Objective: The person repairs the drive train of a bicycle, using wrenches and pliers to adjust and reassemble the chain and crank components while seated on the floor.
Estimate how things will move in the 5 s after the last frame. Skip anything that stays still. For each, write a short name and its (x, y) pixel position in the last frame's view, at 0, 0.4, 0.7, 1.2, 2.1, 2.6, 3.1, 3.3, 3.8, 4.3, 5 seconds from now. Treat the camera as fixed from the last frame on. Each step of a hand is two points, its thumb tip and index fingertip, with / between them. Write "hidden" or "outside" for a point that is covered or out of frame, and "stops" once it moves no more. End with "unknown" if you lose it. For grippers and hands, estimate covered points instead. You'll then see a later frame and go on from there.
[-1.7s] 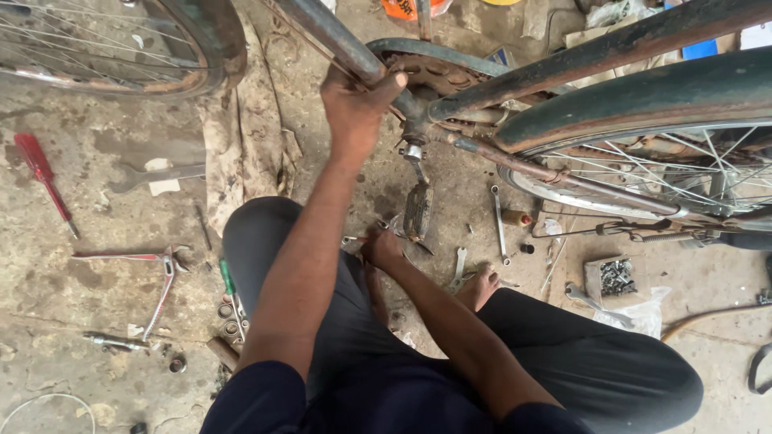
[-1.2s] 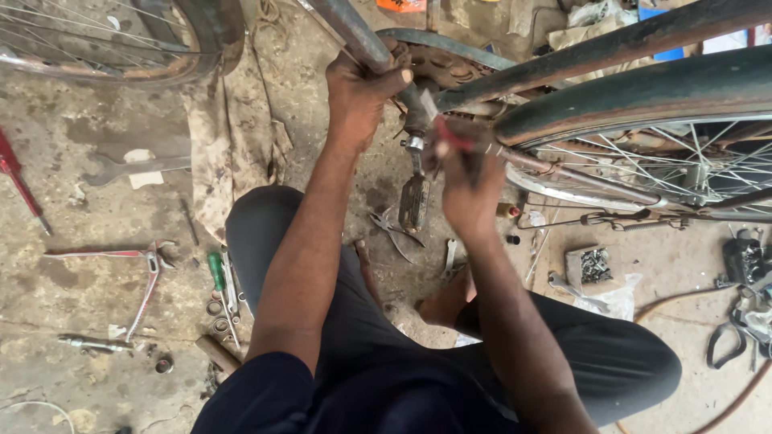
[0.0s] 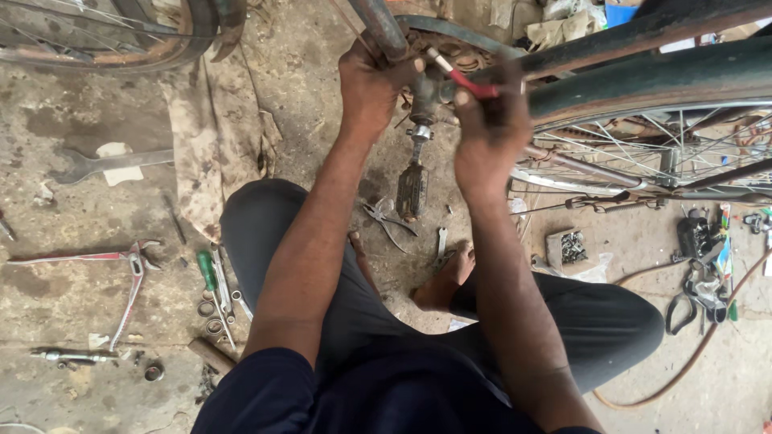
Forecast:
red three-way Y socket wrench: (473, 88) (448, 87) (444, 84) (452, 75) (456, 49) (438, 45) hidden hidden hidden hidden (403, 22)
left hand: (415, 62)/(409, 43) (417, 58)/(405, 48) (417, 58)/(405, 49) (415, 59)/(407, 45) (380, 7)/(389, 22) (381, 14)/(378, 22) (339, 25)/(341, 29) (335, 26)/(329, 39) (334, 35)/(319, 51) (324, 35)/(311, 60) (323, 26)/(331, 26)
right hand: (458, 96)/(481, 61) (442, 89)/(446, 73) (439, 89)/(442, 72) (451, 73)/(448, 63) (450, 56)/(440, 40) (429, 54)/(421, 38) (413, 52)/(417, 18) (431, 30)/outside (406, 35)/(410, 5) (392, 61)/(397, 38) (412, 45)/(404, 14)

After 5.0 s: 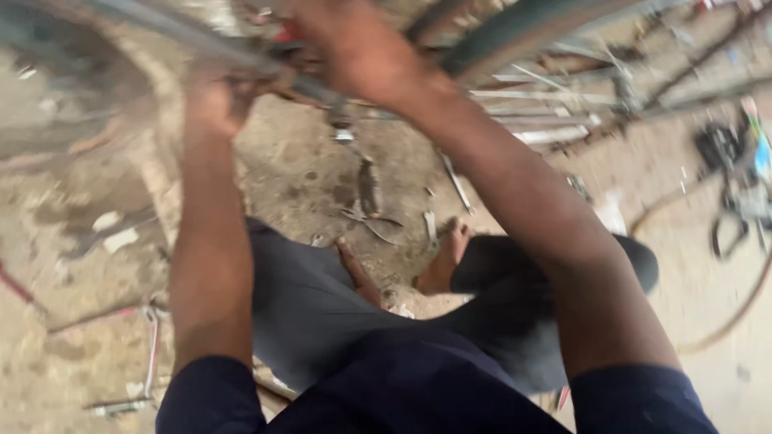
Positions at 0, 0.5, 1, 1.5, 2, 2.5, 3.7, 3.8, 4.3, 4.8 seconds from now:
red three-way Y socket wrench: (289, 33) (291, 43) (324, 36) (310, 33) (308, 33) (306, 34) (318, 48) (319, 55) stops
left hand: (236, 56)/(245, 53) (251, 41)/(257, 42) (253, 38)/(256, 38) (254, 38)/(259, 41) (250, 32)/(256, 37) (255, 42)/(264, 43) (248, 31)/(258, 32) (248, 30)/(257, 31) (254, 36)/(257, 35) (250, 36)/(256, 40)
right hand: (308, 51)/(287, 25) (305, 44)/(288, 33) (303, 39)/(300, 38) (305, 44)/(282, 26) (319, 46)/(294, 41) (295, 41)/(287, 32) (300, 50)/(294, 42) (301, 51)/(291, 43) (316, 33)/(293, 21) (300, 52)/(290, 47)

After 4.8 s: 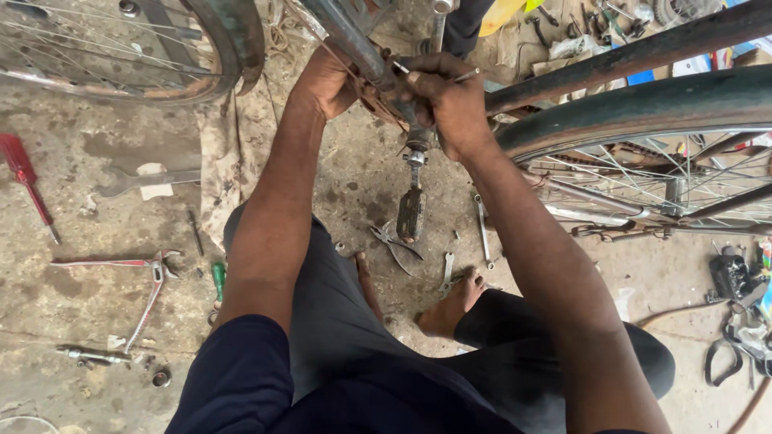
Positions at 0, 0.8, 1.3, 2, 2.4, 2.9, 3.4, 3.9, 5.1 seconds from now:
red three-way Y socket wrench: (427, 83) (445, 73) (432, 79) (431, 77) (428, 81) (432, 76) (436, 71) (418, 88) (420, 76)
right hand: (415, 76)/(406, 68) (420, 70)/(413, 53) (412, 73)/(406, 66) (411, 76)/(406, 65) (417, 71)/(411, 66) (407, 71)/(398, 59) (418, 69)/(416, 64) (411, 79)/(409, 70) (422, 85)/(394, 65)

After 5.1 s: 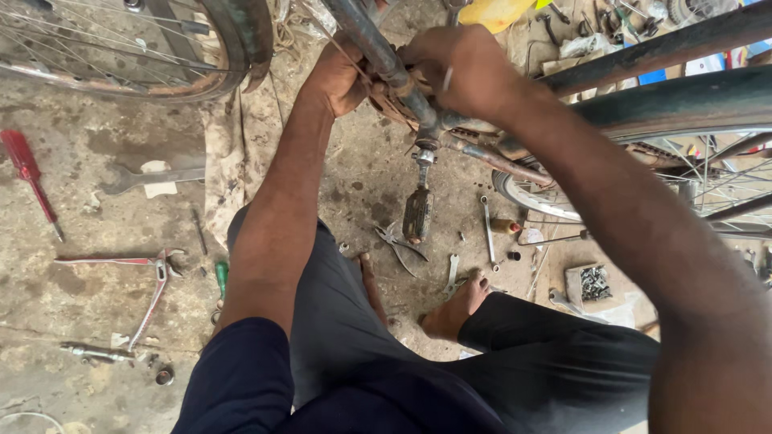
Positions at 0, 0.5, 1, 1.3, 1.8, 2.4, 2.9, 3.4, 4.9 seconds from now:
red three-way Y socket wrench: (434, 70) (442, 60) (443, 63) (444, 64) (446, 66) (451, 67) (455, 68) (442, 83) (452, 77)
left hand: (382, 39)/(387, 44) (381, 46)/(386, 44) (378, 38)/(382, 46) (381, 38)/(385, 44) (385, 34)/(396, 18) (385, 36)/(392, 21) (388, 40)/(401, 31) (387, 35)/(399, 17) (384, 36)/(394, 44)
right hand: (436, 80)/(409, 58) (432, 66)/(416, 51) (447, 58)/(409, 36) (462, 64)/(417, 45) (431, 62)/(423, 59) (431, 73)/(423, 57) (436, 64)/(430, 54) (428, 69)/(424, 62) (428, 70)/(424, 62)

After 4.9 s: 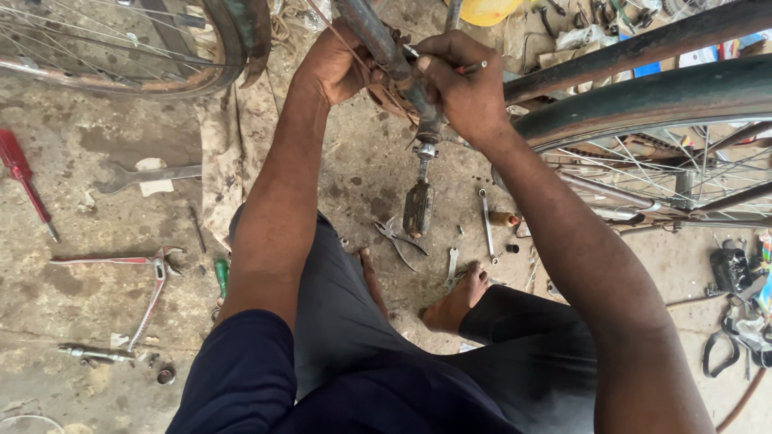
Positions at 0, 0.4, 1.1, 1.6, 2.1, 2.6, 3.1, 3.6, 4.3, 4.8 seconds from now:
red three-way Y socket wrench: (449, 70) (450, 63) (446, 59) (443, 56) (440, 67) (424, 78) (423, 95) (401, 152) (382, 200) (355, 212)
right hand: (424, 62)/(420, 54) (424, 56)/(419, 50) (429, 72)/(414, 56) (420, 67)/(407, 56) (461, 61)/(422, 24) (430, 75)/(424, 63) (451, 113)/(467, 93) (444, 99)/(404, 81) (393, 205)/(385, 190) (389, 246)/(396, 230)

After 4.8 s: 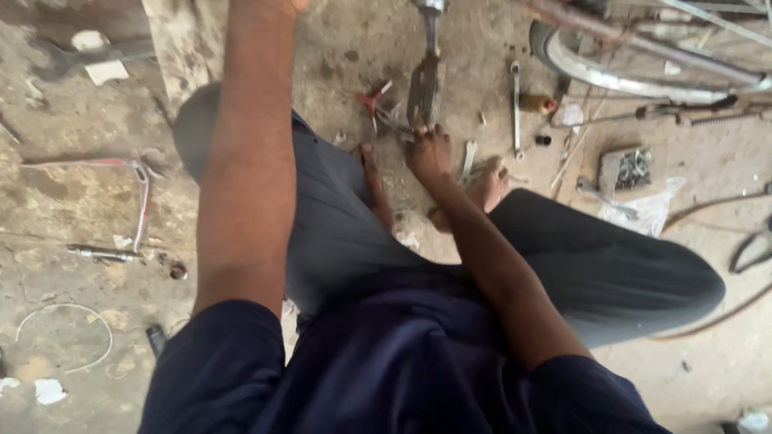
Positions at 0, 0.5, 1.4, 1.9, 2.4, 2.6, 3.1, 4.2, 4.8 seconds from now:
red three-way Y socket wrench: (370, 101) (379, 106) (374, 133) (485, 108) (695, 62) (649, 22) outside outside outside
right hand: (411, 144)/(419, 125) (372, 117)/(366, 108) (363, 137)/(365, 126) (376, 132)/(377, 100) (680, 41)/(679, 33) (635, 30)/(650, 4) outside outside outside

